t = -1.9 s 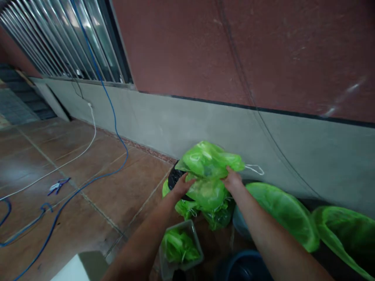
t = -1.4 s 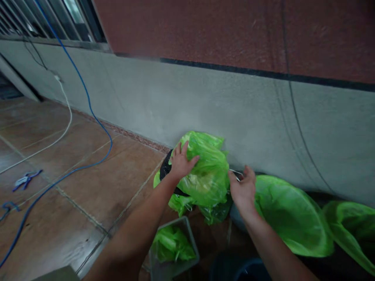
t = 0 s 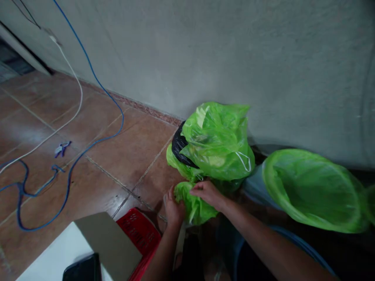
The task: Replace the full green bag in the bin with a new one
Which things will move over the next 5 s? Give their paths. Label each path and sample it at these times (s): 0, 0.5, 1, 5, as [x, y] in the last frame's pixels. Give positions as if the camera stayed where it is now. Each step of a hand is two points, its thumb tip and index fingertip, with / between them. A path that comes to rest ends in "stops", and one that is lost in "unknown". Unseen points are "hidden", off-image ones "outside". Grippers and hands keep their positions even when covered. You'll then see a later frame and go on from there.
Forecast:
empty green bin liner: [196, 203] outside hidden hidden

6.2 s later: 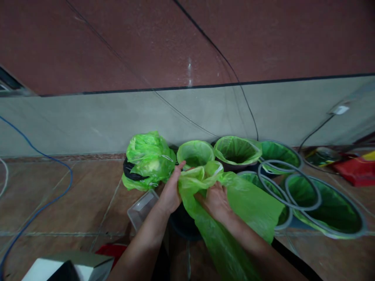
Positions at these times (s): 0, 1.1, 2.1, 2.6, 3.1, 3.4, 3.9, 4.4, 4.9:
empty green bin liner: [226, 212] [227, 227] [202, 215] [195, 210] [204, 209] [207, 220] [204, 209] [206, 196] [203, 206]
left hand: [180, 166]/[187, 162] [185, 187]/[185, 179] [152, 168]/[149, 167] [142, 171]/[141, 167] unknown
right hand: [195, 192]/[199, 179] [216, 182]/[209, 174] [225, 198]/[224, 199] [241, 178]/[239, 176] [232, 175]/[225, 166] [210, 189]/[201, 176] [229, 193]/[227, 177] [247, 169]/[248, 170] [213, 185]/[210, 175]

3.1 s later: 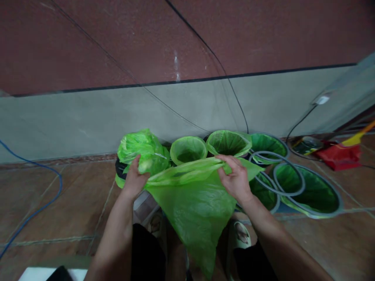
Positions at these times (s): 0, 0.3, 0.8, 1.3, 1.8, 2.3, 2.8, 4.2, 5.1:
empty green bin liner: [195, 203] [197, 213] [195, 203] [197, 190] [194, 200] [204, 212] [213, 204] [217, 201] [196, 181]
right hand: [221, 168]/[214, 159] [200, 183]/[190, 171] [219, 185]/[217, 170] [235, 161]/[236, 162] [202, 179]/[198, 169] [197, 174]/[195, 173] [261, 147]/[256, 150] [209, 195]/[205, 200] [183, 203]/[178, 207]

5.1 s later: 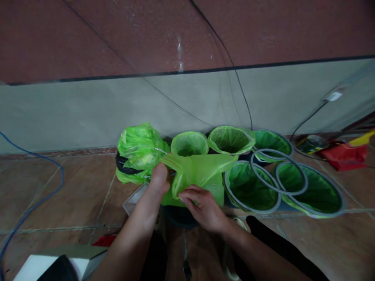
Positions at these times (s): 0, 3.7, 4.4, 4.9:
empty green bin liner: [196, 177] [183, 198] [184, 193] [185, 202]
left hand: [172, 153]/[177, 159] [186, 175]/[184, 188] [164, 167]/[166, 172] [174, 174]/[173, 180]
right hand: [182, 200]/[177, 203] [194, 187]/[187, 179] [195, 221]/[198, 222] [192, 184]/[193, 183]

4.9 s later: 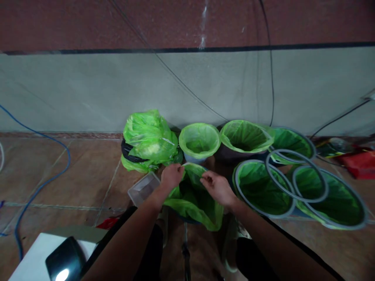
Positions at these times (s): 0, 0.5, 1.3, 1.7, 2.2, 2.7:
empty green bin liner: [193, 198] [198, 203] [201, 201] [199, 204] [202, 201] [198, 200]
left hand: [183, 167]/[181, 174] [197, 181]/[194, 186] [171, 168]/[173, 170] [187, 171]/[189, 170] [175, 174]/[179, 172] [180, 174]/[182, 170]
right hand: [203, 181]/[202, 180] [206, 178]/[202, 170] [227, 187]/[225, 185] [201, 180]/[200, 177] [218, 170]/[215, 173] [213, 176]/[213, 180]

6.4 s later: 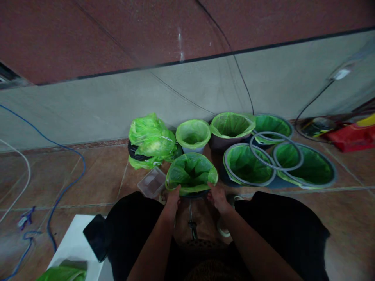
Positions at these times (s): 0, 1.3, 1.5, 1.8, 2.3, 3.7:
right hand: [208, 183]/[209, 186] [212, 185]/[214, 185] [211, 184]/[211, 183] [216, 173]/[216, 172] [209, 168]/[212, 163] [212, 164]/[209, 168]

